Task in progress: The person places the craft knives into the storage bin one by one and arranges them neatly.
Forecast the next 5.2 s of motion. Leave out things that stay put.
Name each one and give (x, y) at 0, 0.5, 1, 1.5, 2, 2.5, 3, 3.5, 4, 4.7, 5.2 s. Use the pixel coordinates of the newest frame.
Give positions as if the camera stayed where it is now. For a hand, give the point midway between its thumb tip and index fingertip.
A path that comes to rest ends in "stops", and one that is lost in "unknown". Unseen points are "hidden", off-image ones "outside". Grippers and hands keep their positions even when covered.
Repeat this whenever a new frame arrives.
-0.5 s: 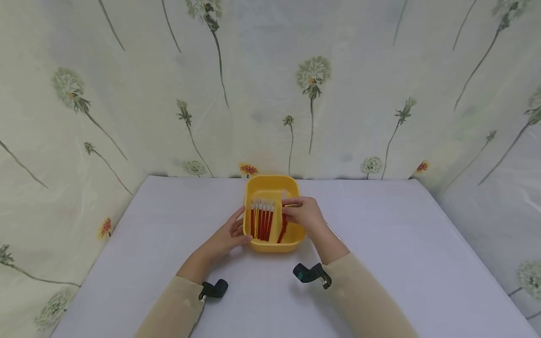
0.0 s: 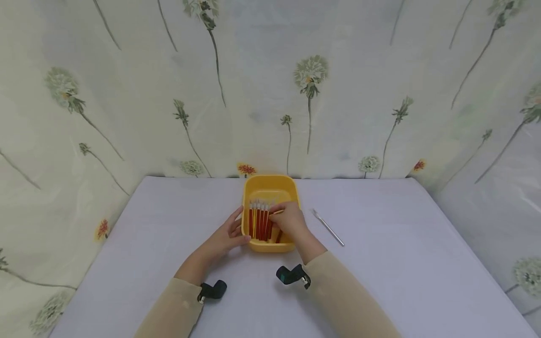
silver craft knife: (328, 227) (328, 227) (328, 227) (328, 227) (328, 227) (328, 226) (328, 226) (329, 226) (323, 214) (286, 211) (274, 223)
right hand: (280, 212) (281, 214) (284, 209) (317, 203) (332, 216) (332, 223) (333, 223) (334, 222) (330, 208) (294, 206) (284, 211)

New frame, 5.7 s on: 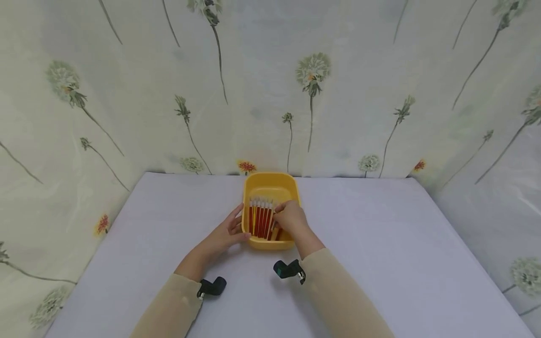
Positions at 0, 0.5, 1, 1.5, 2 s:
right hand: (284, 212) (285, 213) (286, 213) (287, 209) (296, 201)

